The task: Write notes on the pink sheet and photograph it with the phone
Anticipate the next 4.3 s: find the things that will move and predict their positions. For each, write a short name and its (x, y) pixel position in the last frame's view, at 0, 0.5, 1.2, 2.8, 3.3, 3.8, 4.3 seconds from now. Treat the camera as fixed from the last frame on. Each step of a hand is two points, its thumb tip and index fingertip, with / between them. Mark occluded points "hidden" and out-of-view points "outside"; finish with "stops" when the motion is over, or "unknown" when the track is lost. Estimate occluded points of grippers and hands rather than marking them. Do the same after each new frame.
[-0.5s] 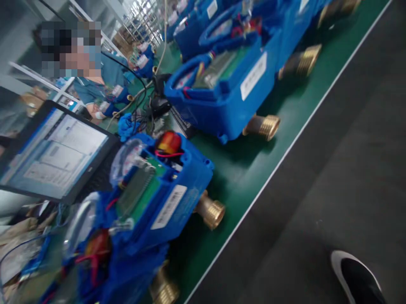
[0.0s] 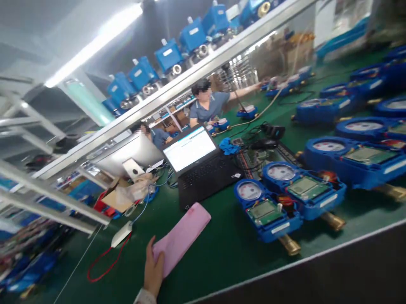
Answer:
pink paper sheets with clip: (180, 239) (186, 244) (194, 244) (189, 247) (185, 248) (182, 255) (178, 265)
black pen: hidden outside (191, 233) (192, 229) (194, 230) stops
left hand: (157, 250)/(153, 239) (160, 258)/(160, 243) (177, 256)/(170, 242) (177, 256)/(166, 239) (171, 251)/(163, 235) unknown

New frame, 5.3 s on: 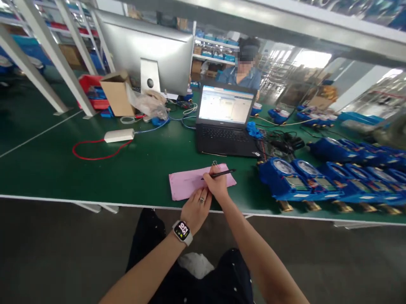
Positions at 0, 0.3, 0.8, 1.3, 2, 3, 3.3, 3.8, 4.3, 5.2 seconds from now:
black pen: (219, 174) (222, 174) (223, 175) (224, 174) (227, 173) (229, 174) (228, 173) (228, 173) (234, 174) (230, 170)
right hand: (206, 175)/(210, 179) (205, 175)/(210, 179) (205, 175)/(210, 180) (206, 175)/(210, 180) (208, 174)/(212, 179) (210, 173)/(215, 178) (210, 173)/(215, 178) (210, 174)/(215, 179) (218, 168)/(219, 174) (202, 274)/(195, 257)

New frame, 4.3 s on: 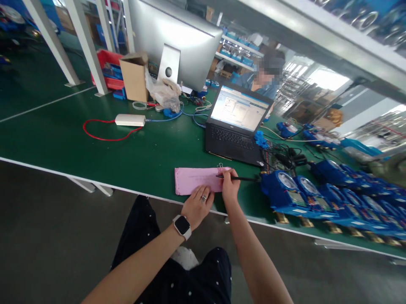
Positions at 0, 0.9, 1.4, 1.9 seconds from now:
right hand: (226, 170)/(225, 176) (192, 266)/(188, 250) (152, 289)/(157, 260) (174, 270)/(166, 272)

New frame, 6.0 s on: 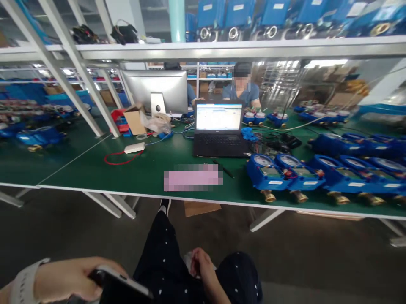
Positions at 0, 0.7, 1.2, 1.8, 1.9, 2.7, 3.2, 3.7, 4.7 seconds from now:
smartphone: (124, 285) (182, 217) (182, 221) (186, 222) (185, 221) (185, 223) (186, 220) (189, 207) (192, 170)
left hand: (103, 288)/(126, 271) (157, 203)/(176, 200) (168, 197)/(194, 205) (173, 196)/(198, 208) (172, 196)/(198, 208) (175, 204)/(190, 205) (176, 201)/(190, 205) (170, 201)/(181, 196) (181, 178)/(192, 181)
right hand: (196, 246)/(191, 257) (206, 221)/(189, 223) (182, 248)/(187, 223) (179, 252)/(191, 222) (180, 255)/(191, 222) (191, 253)/(188, 224) (186, 241)/(190, 223) (212, 214)/(210, 205) (206, 164)/(205, 155)

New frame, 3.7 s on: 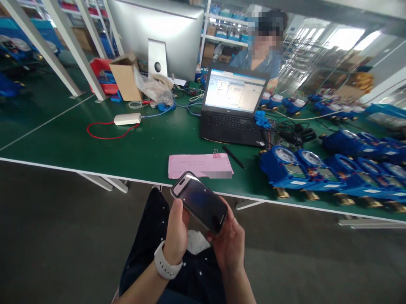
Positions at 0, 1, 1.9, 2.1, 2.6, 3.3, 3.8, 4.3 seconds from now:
smartphone: (200, 203) (206, 159) (208, 156) (208, 156) (209, 157) (212, 187) (214, 207) (213, 209)
left hand: (180, 196)/(190, 189) (195, 170)/(205, 173) (196, 169)/(205, 171) (197, 168)/(206, 171) (196, 169)/(207, 172) (195, 201)/(206, 203) (193, 222)/(201, 220) (194, 224)/(200, 221)
right hand: (229, 215)/(221, 200) (227, 155)/(223, 142) (230, 152)/(226, 139) (230, 152)/(226, 139) (231, 152)/(226, 139) (241, 183)/(236, 169) (247, 208)/(234, 190) (247, 207)/(235, 194)

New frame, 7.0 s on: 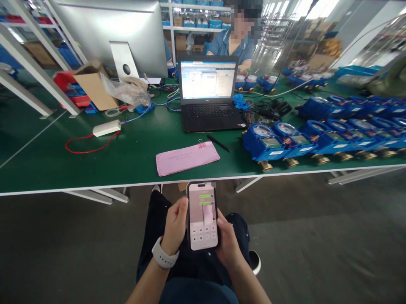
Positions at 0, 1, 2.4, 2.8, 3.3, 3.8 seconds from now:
right hand: (215, 217)/(203, 204) (206, 230)/(204, 199) (204, 237)/(206, 195) (213, 238)/(207, 196) (208, 222)/(208, 196) (212, 228)/(208, 199)

